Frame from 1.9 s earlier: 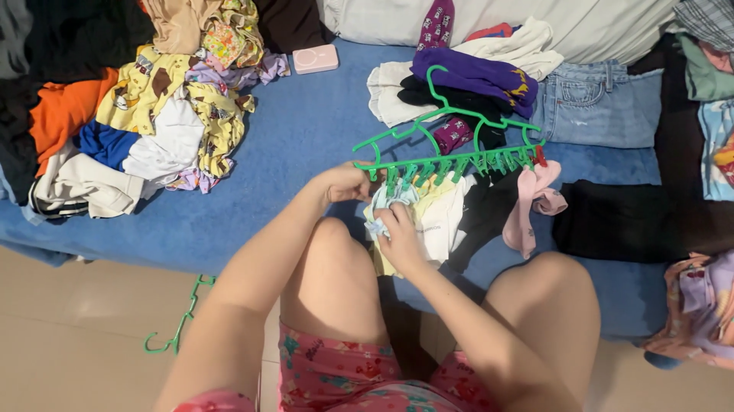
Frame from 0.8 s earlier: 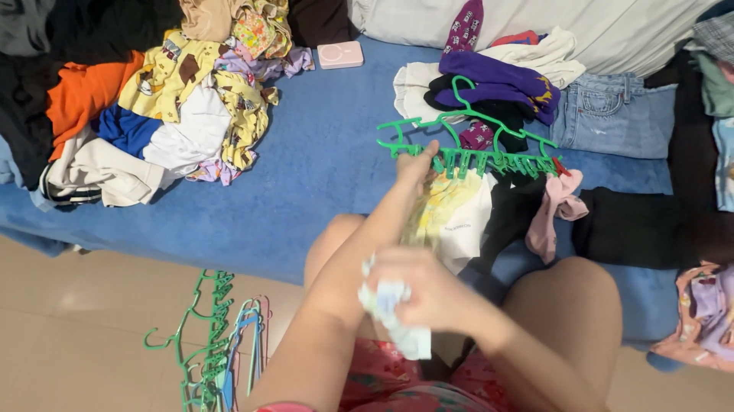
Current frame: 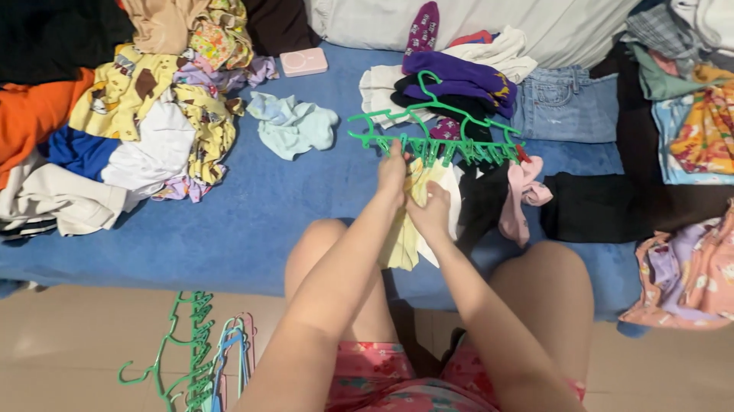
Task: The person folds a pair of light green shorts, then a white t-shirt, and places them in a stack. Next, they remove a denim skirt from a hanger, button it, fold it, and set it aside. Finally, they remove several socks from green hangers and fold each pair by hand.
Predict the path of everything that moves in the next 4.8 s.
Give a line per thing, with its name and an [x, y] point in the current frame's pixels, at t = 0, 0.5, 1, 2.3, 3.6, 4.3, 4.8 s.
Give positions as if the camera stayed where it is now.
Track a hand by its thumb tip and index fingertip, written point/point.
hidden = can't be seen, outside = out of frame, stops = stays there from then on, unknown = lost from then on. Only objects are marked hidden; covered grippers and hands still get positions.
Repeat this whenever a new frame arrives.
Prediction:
green clip hanger: [436, 129] [419, 132] [419, 138] [410, 131] [400, 138] stops
yellow patterned socks: [407, 217] [400, 218] [421, 217] [260, 138] stops
white arm sleeve: [447, 195] [447, 195] [447, 195] [429, 223] [414, 253] [352, 204] [352, 204]
white arm sleeve: hidden hidden hidden [438, 205] [426, 245] [366, 192] [366, 192]
black and white sock: hidden hidden hidden hidden [440, 218] [424, 227] [421, 214]
black and white sock: hidden hidden hidden hidden [446, 197] [437, 202] [427, 201]
left hand: [399, 141]/[408, 155] [411, 145]/[399, 153] [401, 138]/[401, 149] [424, 153]/[417, 154] [405, 215]/[402, 192] [419, 191]/[410, 183] [404, 162]/[414, 175]
right hand: [408, 196]/[430, 183] [401, 201]/[416, 192] [420, 227]/[423, 201] [452, 157]/[459, 147] [451, 241]/[463, 214] [440, 224]/[447, 209] [438, 233]/[434, 203]

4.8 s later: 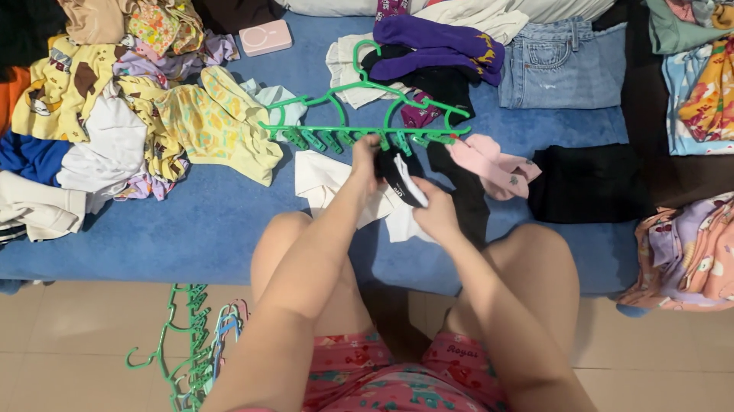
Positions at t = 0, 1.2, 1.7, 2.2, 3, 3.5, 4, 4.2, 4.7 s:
green clip hanger: [366, 112] [352, 118] [350, 107] stops
white arm sleeve: [321, 183] [321, 183] [341, 203] [401, 171] [329, 175] [301, 186] [296, 196] [315, 203] [346, 227]
white arm sleeve: [335, 171] [335, 171] [352, 191] [408, 180] [330, 185] [221, 215] stops
black and white sock: [398, 192] [431, 218] [422, 224] stops
black and white sock: [404, 177] [424, 182] [448, 179] stops
left hand: [378, 138]/[390, 151] [389, 149]/[382, 163] [315, 188]/[297, 162] [344, 150]/[339, 144] [220, 175]/[220, 171] [207, 166]/[226, 172] [250, 211]/[246, 161] [271, 218]/[259, 159] [336, 250]/[281, 190]
right hand: [416, 211]/[410, 180] [458, 226]/[433, 214] [386, 220]/[379, 197] [448, 160]/[450, 152] [419, 138]/[434, 127] [331, 176]/[327, 156] [332, 189]/[326, 185] [354, 190]/[342, 184] [398, 202]/[376, 177]

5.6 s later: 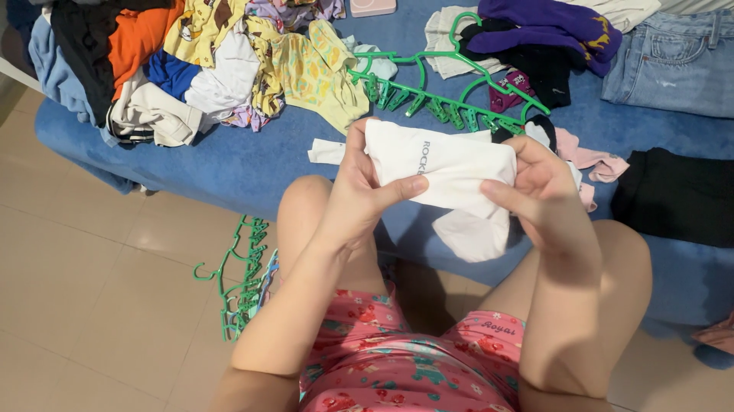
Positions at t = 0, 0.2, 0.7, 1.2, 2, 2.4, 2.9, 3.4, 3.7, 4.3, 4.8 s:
white arm sleeve: [453, 174] [452, 177] [429, 177] [433, 176] [355, 154] [355, 154] [355, 154] [379, 157] [381, 157] [381, 150] [390, 108]
white arm sleeve: [327, 152] [327, 152] [327, 152] [327, 152] [369, 141] [367, 118] [370, 110] [376, 126] stops
left hand: [425, 184]/[391, 126] [418, 185]/[385, 126] [357, 182]/[349, 175] [327, 216]/[329, 210] [308, 156]/[299, 139] [286, 126]/[283, 126] [296, 146]/[293, 140] [326, 184]/[314, 188] [323, 180]/[312, 185] [327, 183]/[316, 184] [310, 145]/[312, 152]
right hand: [487, 188]/[488, 156] [504, 174]/[495, 157] [496, 161]/[502, 155] [527, 136]/[528, 127] [444, 145]/[444, 125] [490, 106]/[491, 108] [489, 119]/[486, 117] [475, 162]/[498, 158] [483, 159]/[497, 156] [486, 127]/[494, 124] [604, 79]/[627, 37]

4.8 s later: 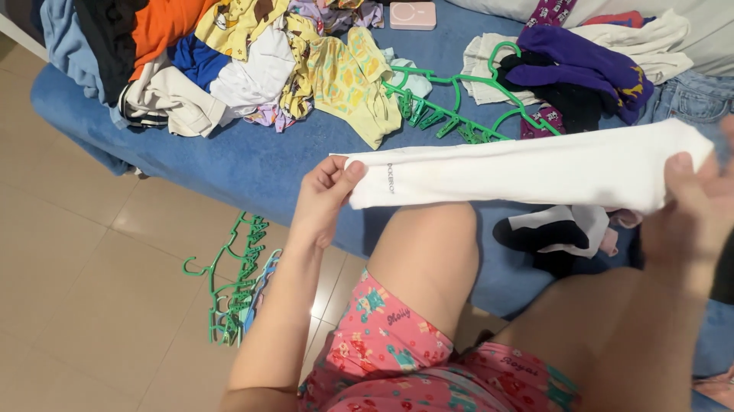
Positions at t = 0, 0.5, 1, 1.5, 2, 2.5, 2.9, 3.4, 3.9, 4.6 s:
white arm sleeve: [522, 169] [564, 201] [566, 194] [479, 234] [455, 231] [497, 241] [505, 241] [478, 216] [443, 186] [424, 157]
left hand: [359, 165]/[357, 171] [347, 160]/[351, 166] [393, 203]/[351, 167] [412, 233]/[409, 196] [410, 208]/[413, 196] [432, 223]/[421, 140] [443, 241]/[422, 139] [396, 227]/[372, 141] [355, 197]/[323, 129] [337, 166]/[320, 156]
right hand: [676, 160]/[703, 126] [690, 208]/[706, 156] [705, 217]/[700, 191] [549, 218]/[564, 198] [457, 219]/[457, 210] [503, 209]/[490, 209] [508, 207]/[493, 210] [493, 212]/[499, 200] [519, 213]/[525, 205] [502, 158]/[512, 155]

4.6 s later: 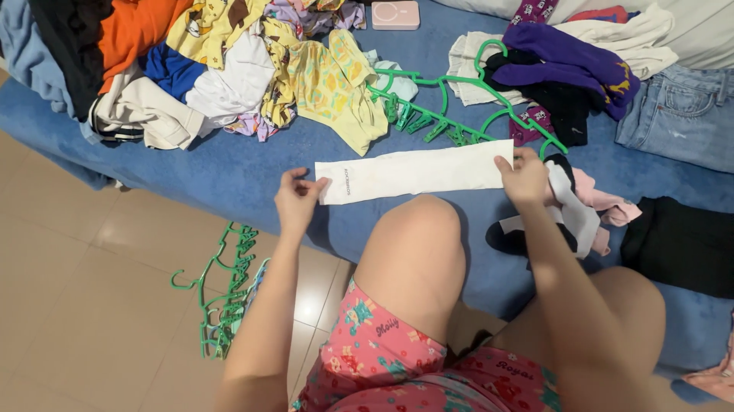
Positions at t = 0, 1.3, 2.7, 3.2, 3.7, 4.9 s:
white arm sleeve: [413, 173] [312, 157] [404, 242] [412, 242] [419, 246] [408, 273]
white arm sleeve: [413, 171] [318, 199] [411, 250] [406, 255] [416, 258] [427, 244]
left hand: [324, 181]/[304, 171] [290, 130]/[296, 141] [390, 194]/[378, 196] [391, 199]/[389, 190] [394, 201]/[386, 196] [366, 248]/[361, 246]
right hand: [495, 161]/[505, 157] [328, 188]/[317, 125] [432, 285]/[434, 251] [435, 273]/[456, 257] [476, 253]/[475, 245] [451, 300]/[458, 291]

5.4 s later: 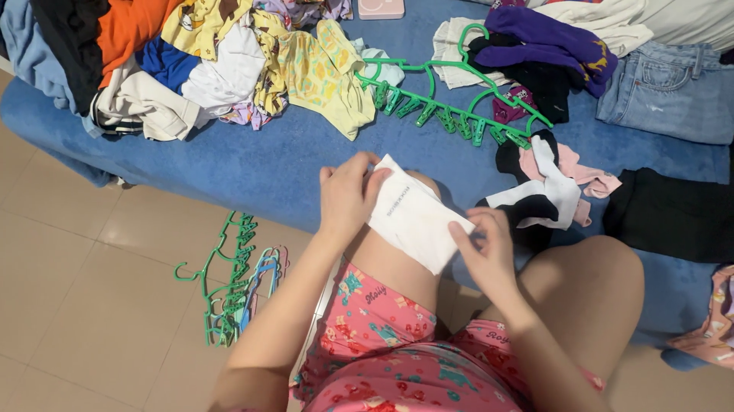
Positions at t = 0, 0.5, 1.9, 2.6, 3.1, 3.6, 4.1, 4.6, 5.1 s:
white arm sleeve: [415, 217] [354, 170] [268, 150] stops
white arm sleeve: [417, 212] [353, 171] [267, 143] stops
black and white sock: [518, 205] [518, 205] [513, 182] [514, 191] [392, 200] [378, 202] [360, 219] stops
black and white sock: [556, 180] [556, 180] [592, 170] [498, 136] [498, 136] [492, 164] [494, 186] [433, 162] [393, 194]
left hand: [385, 176]/[373, 169] [313, 152]/[310, 143] [499, 192]/[506, 170] [452, 214]/[496, 148] [351, 186]/[340, 184] [413, 236]/[412, 182] [452, 204]/[451, 181] [359, 167]/[357, 174] [346, 180]/[334, 184]
right hand: [451, 231]/[462, 227] [395, 175]/[399, 156] [576, 179]/[579, 157] [507, 178]/[490, 156] [461, 189]/[461, 170] [474, 198]/[508, 191] [540, 218]/[528, 147] [517, 135]/[496, 132] [450, 197]/[442, 195]

